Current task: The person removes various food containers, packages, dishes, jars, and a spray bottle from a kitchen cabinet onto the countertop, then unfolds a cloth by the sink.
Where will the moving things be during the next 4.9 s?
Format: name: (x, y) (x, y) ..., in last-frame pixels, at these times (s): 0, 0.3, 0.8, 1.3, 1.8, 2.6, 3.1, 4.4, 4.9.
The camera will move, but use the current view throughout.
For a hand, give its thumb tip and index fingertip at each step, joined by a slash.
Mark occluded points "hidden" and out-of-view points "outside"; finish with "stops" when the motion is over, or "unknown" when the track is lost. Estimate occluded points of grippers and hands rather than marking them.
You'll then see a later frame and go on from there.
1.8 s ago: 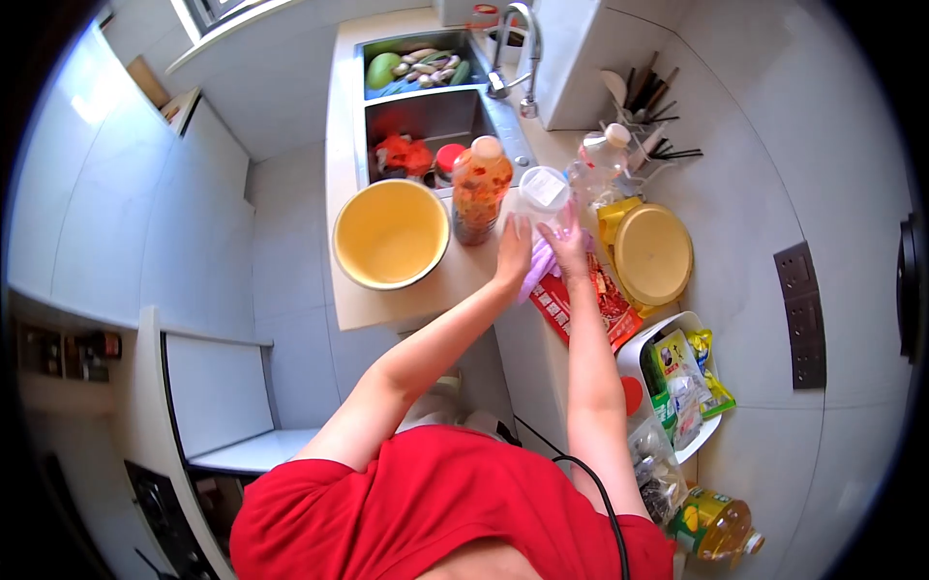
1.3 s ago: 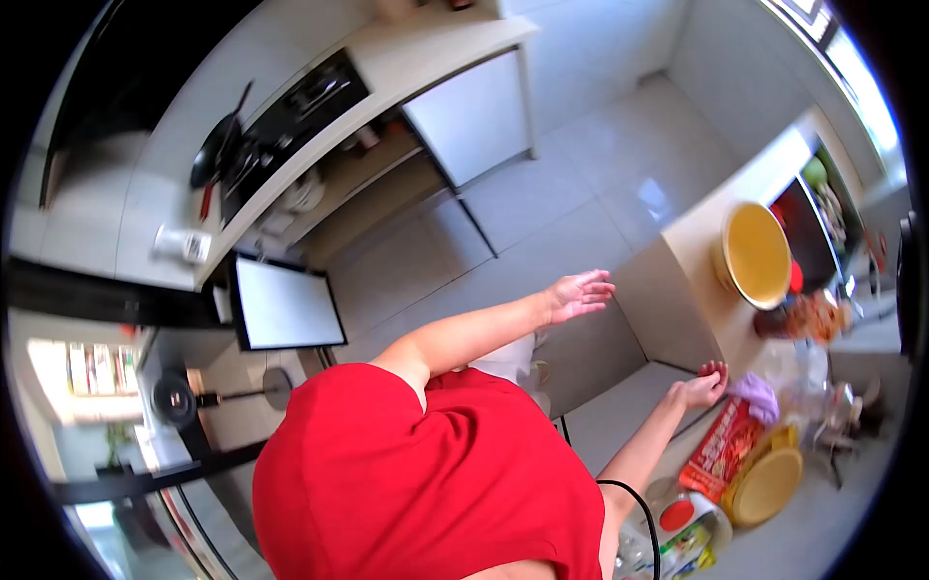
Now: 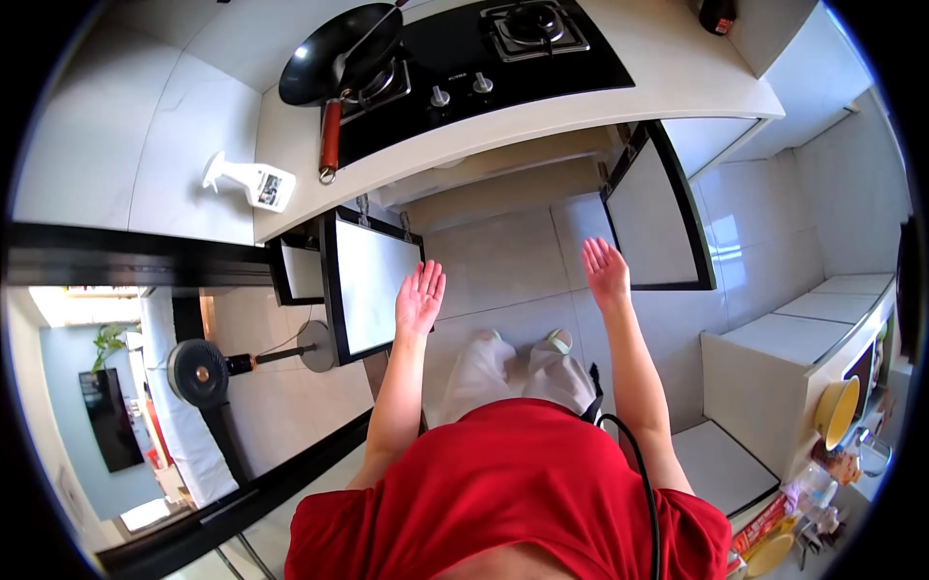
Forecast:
clear rectangular plastic lid: hidden hidden hidden hidden hidden hidden hidden (423, 150) (447, 159)
left hand: (409, 275)/(422, 265) (419, 202)/(434, 196) (472, 169)/(483, 164) (494, 170)/(500, 167) (497, 170)/(504, 169) (489, 164)/(487, 154) (492, 162)/(489, 152) (440, 150)/(437, 145) (476, 160)/(481, 156)
right hand: (611, 246)/(598, 239) (572, 208)/(560, 203) (546, 184)/(538, 177) (541, 174)/(536, 169) (530, 169)/(528, 165) (519, 171)/(520, 163) stops

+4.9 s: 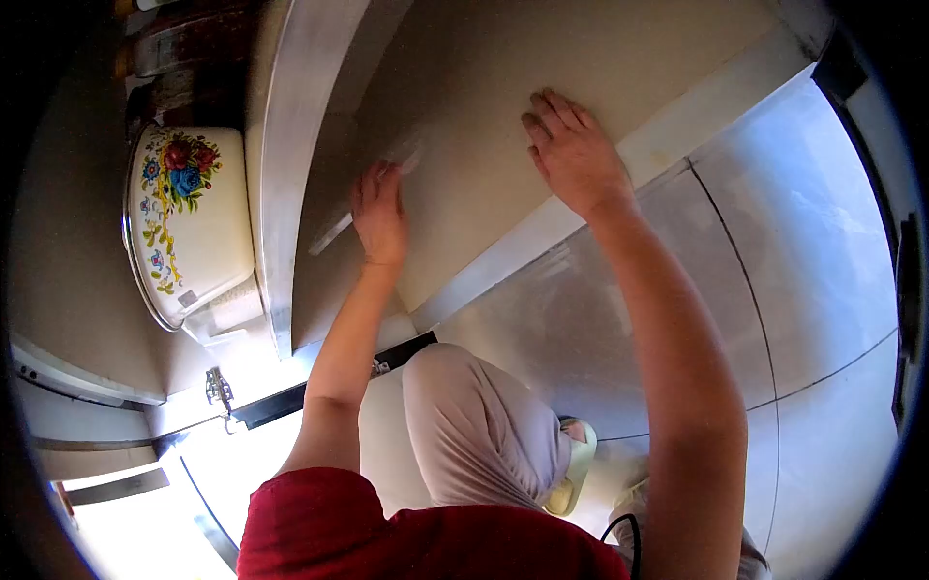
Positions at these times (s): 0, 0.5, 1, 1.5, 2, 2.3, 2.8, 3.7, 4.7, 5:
clear rectangular plastic lid: (370, 203) (444, 169) (463, 183) (463, 183) (463, 183) (463, 183) (463, 183) (463, 183) (507, 200) (522, 210)
clear rectangular plastic lid: hidden hidden hidden hidden hidden (345, 190) (363, 236) (461, 345) (472, 216) (481, 225)
left hand: (392, 185)/(398, 164) (439, 173)/(430, 157) (352, 128)/(347, 124) (344, 113)/(338, 108) (338, 126)/(332, 118) (348, 190)/(341, 178) (379, 245)/(375, 232) (451, 332)/(471, 310) (424, 241)/(429, 240) (429, 253)/(438, 248)
right hand: (539, 144)/(535, 114) (532, 142)/(528, 114) (544, 141)/(533, 111) (540, 134)/(533, 105) (539, 135)/(531, 104) (537, 143)/(529, 113) (536, 155)/(524, 128) (465, 375)/(465, 315) (519, 174)/(536, 146) (524, 189)/(543, 179)

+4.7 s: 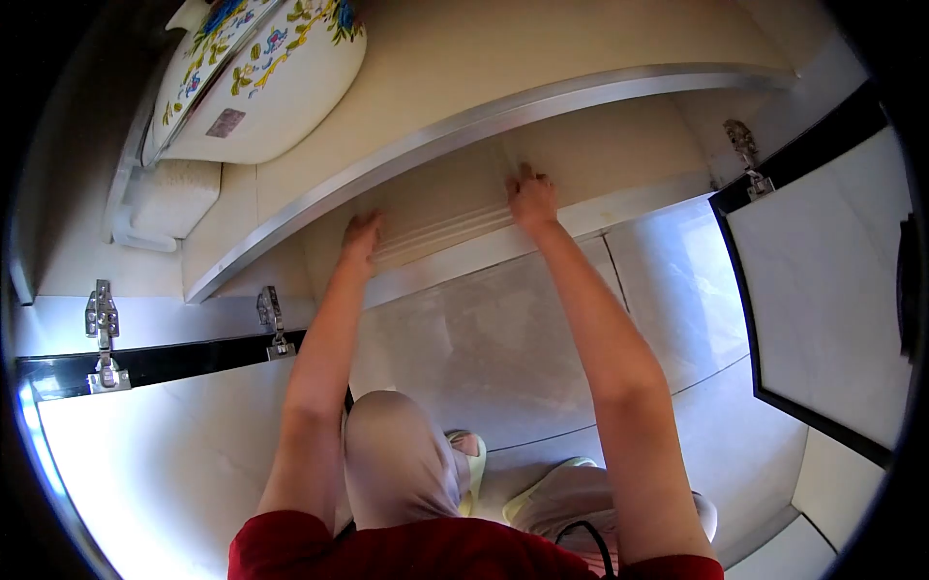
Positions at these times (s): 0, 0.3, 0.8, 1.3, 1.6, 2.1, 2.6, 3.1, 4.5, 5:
clear rectangular plastic lid: (441, 207) (460, 217) (512, 269) outside hidden hidden hidden hidden hidden hidden
clear rectangular plastic lid: (441, 200) (462, 207) (520, 258) outside hidden hidden hidden hidden hidden hidden
left hand: (377, 212)/(373, 215) (387, 221)/(390, 221) (403, 273)/(407, 263) unknown
right hand: (507, 178)/(525, 163) (531, 184)/(535, 185) (652, 268)/(641, 258) unknown

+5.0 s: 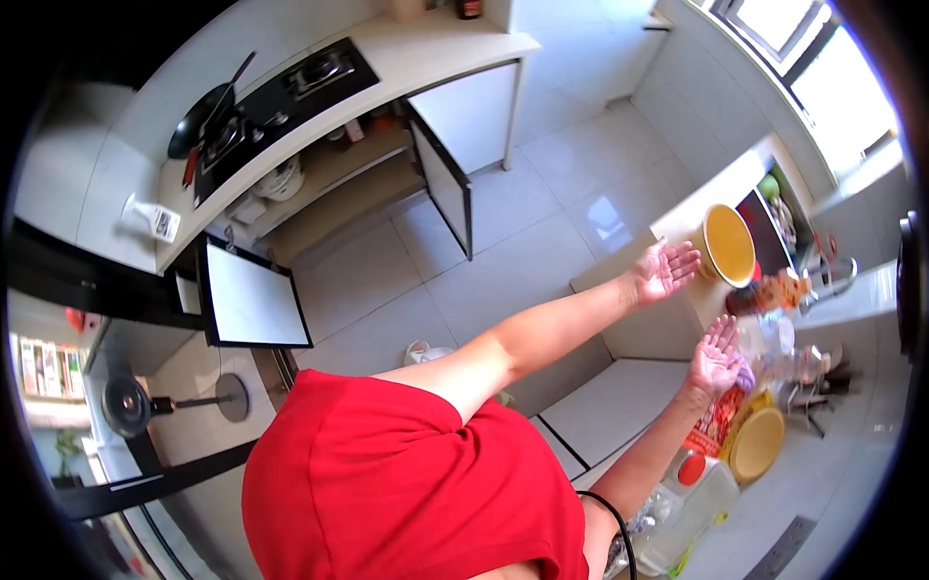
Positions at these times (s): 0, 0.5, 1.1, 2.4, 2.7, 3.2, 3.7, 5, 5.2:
white spray bottle: (154, 219) (154, 219) (154, 219) (152, 220) (150, 220) (138, 218) (130, 223) (352, 206) (367, 204)
left hand: (665, 237)/(691, 245) (392, 137)/(414, 126) (227, 182)/(235, 161) (153, 217)/(139, 223) (143, 219)/(136, 222) (117, 216)/(124, 213) (114, 224)/(121, 219) (307, 194)/(305, 192) (343, 208)/(346, 208)
right hand: (744, 358)/(737, 327) (533, 166)/(511, 146) (309, 104)/(294, 111) (207, 119)/(207, 118) (135, 162)/(135, 167) (126, 199)/(129, 199) (122, 209)/(126, 204) (343, 192)/(348, 186) (360, 188)/(365, 183)

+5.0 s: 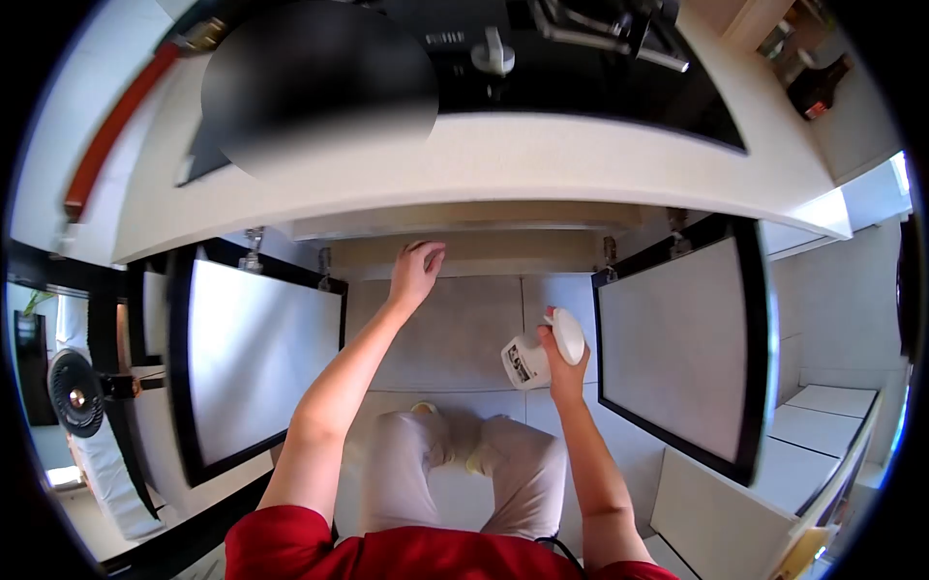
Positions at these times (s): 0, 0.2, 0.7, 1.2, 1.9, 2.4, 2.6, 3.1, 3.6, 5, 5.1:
white spray bottle: (539, 355) (525, 306) (543, 286) (551, 288) (542, 281) (527, 274) (493, 270) (428, 285) (474, 285) (509, 314) (495, 319)
left hand: (442, 252)/(439, 241) (478, 270)/(479, 265) (514, 269)/(519, 271) (521, 279)/(521, 280) (516, 268)/(517, 269) (492, 264)/(496, 265) (456, 272)/(459, 272) (409, 295)/(417, 294) (438, 296)/(444, 297) (488, 316)/(497, 315) (475, 324)/(485, 323)
right hand: (543, 331)/(553, 314) (543, 285)/(552, 273) (550, 270)/(558, 254) (576, 257)/(580, 250) (577, 240)/(578, 237) (549, 232)/(546, 229) (502, 225)/(501, 227) (413, 242)/(416, 242) (475, 252)/(476, 247) (528, 284)/(533, 281) (508, 286)/(510, 284)

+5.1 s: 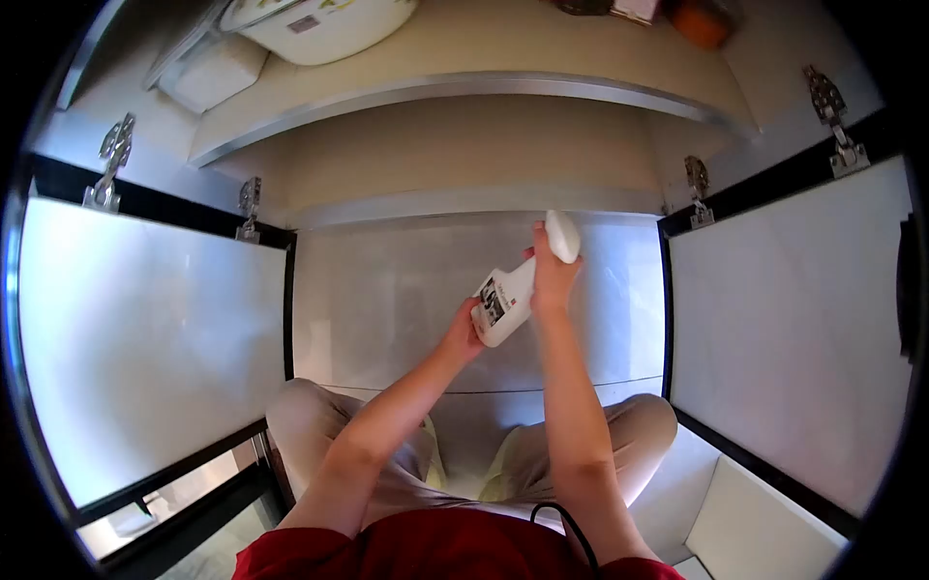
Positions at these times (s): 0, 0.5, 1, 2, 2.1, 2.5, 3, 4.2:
white spray bottle: (517, 290) (380, 300) (369, 349) (431, 411) (429, 408) (441, 386) (372, 373) (454, 300)
left hand: (478, 298)/(496, 297) (378, 320)/(398, 308) (368, 360)/(379, 346) (429, 406)/(442, 403) (428, 407)/(441, 402) (430, 379)/(449, 375) (379, 371)/(396, 360) (422, 311)/(441, 313)
right hand: (541, 225)/(544, 224) (327, 252)/(340, 247) (311, 339)/(316, 318) (376, 419)/(372, 392) (381, 414)/(379, 388) (393, 398)/(389, 362) (279, 400)/(276, 356) (429, 281)/(449, 247)

